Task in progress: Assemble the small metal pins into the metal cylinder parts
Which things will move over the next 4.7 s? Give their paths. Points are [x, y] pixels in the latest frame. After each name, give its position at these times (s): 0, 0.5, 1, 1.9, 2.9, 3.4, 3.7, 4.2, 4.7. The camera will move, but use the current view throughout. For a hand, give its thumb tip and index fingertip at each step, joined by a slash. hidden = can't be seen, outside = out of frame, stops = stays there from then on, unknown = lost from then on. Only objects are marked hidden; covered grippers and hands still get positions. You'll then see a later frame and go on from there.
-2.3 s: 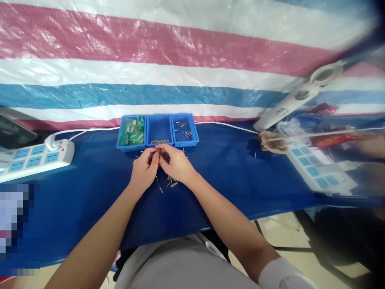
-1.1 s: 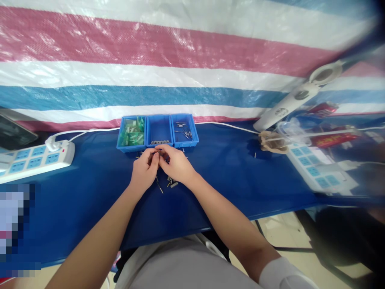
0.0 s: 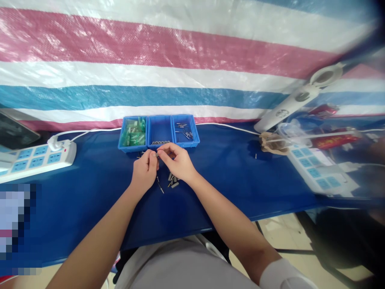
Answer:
small metal cylinder: [158, 154] hidden hidden [160, 152] [159, 154] [158, 153] [158, 152] [168, 142] [170, 141]
left hand: [154, 153]/[156, 164] [158, 154]/[159, 154] [158, 154]/[159, 154] [162, 157]/[158, 153] [156, 154]/[158, 162] [154, 153]/[157, 162] [151, 153]/[155, 165] [153, 153]/[159, 159] [155, 154]/[159, 159]
right hand: [158, 152]/[158, 152] [159, 150]/[159, 152] [159, 149]/[161, 151] [160, 150]/[161, 147] [159, 150]/[161, 150] [159, 148]/[159, 149] [159, 152]/[156, 149] [168, 144]/[166, 139] [172, 141]/[167, 138]

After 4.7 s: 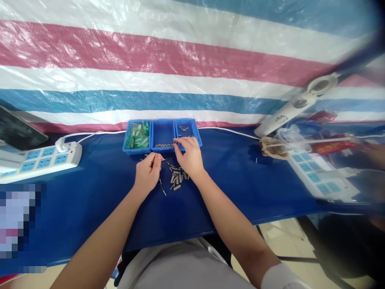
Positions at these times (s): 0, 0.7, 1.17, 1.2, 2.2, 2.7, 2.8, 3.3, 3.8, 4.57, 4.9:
left hand: [159, 156]/[163, 161] [160, 156]/[164, 161] [161, 156]/[165, 162] [161, 156]/[165, 162] [161, 157]/[161, 167] [161, 157]/[162, 166] [161, 156]/[163, 165] [160, 157]/[164, 157] [160, 158]/[165, 157] [154, 155]/[159, 153] [158, 157]/[163, 156]
right hand: [176, 144]/[172, 140] [157, 141]/[155, 141] [158, 142]/[156, 141] [158, 143]/[156, 141] [156, 150]/[154, 143] [164, 146]/[159, 137] [173, 142]/[169, 136] [165, 154]/[162, 135] [161, 151]/[161, 148] [180, 156]/[178, 155] [178, 178]/[172, 175]

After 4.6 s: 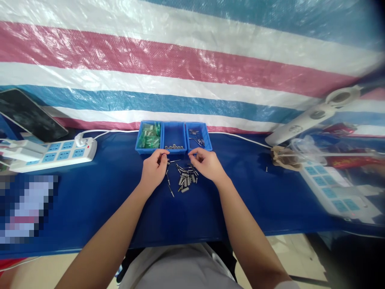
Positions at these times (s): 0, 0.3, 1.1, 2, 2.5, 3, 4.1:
left hand: [165, 156]/[169, 154] [169, 158]/[173, 158] [170, 158]/[174, 158] [176, 160]/[178, 155] [173, 157]/[174, 158] [178, 161]/[179, 154] [177, 159]/[176, 161]
right hand: [191, 158]/[188, 157] [187, 180]/[181, 177] [179, 177]/[178, 177] [178, 161]/[179, 160] [174, 163]/[173, 161] [179, 156]/[179, 153] [178, 156]/[178, 157]

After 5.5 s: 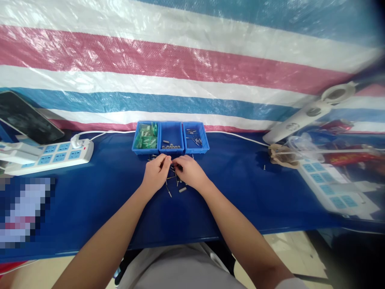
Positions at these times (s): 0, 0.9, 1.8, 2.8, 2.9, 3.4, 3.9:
left hand: [169, 158]/[170, 165] [173, 160]/[173, 159] [172, 160]/[172, 161] [168, 157]/[169, 156] [167, 157]/[168, 157] [167, 157]/[168, 159] [169, 157]/[168, 154]
right hand: [178, 167]/[171, 167] [174, 159]/[177, 154] [175, 160]/[172, 158] [175, 156]/[175, 156] stops

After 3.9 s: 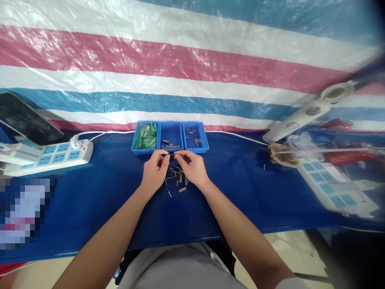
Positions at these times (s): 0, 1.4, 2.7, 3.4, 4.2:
left hand: [169, 157]/[168, 154] [168, 157]/[168, 162] [172, 159]/[172, 168] [174, 161]/[174, 164] [174, 161]/[173, 168]
right hand: [176, 155]/[174, 154] [174, 158]/[172, 155] [177, 155]/[177, 166] stops

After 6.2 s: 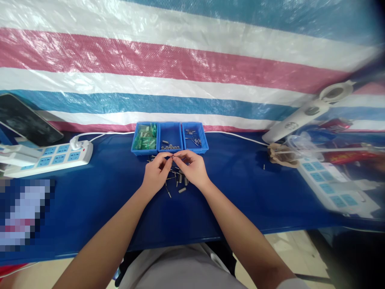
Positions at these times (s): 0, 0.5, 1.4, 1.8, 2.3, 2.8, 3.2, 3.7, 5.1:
small metal pin: [174, 157] [175, 157] [176, 157] [175, 157] [174, 158] [174, 159] [175, 160] [175, 156] [185, 148]
right hand: [174, 157]/[174, 156] [174, 156]/[176, 164] [177, 155]/[178, 161] [176, 157]/[176, 157] [175, 159]/[174, 157] [174, 158]/[174, 160] [175, 156]/[176, 167] [177, 154]/[177, 159] [186, 150]/[186, 145]

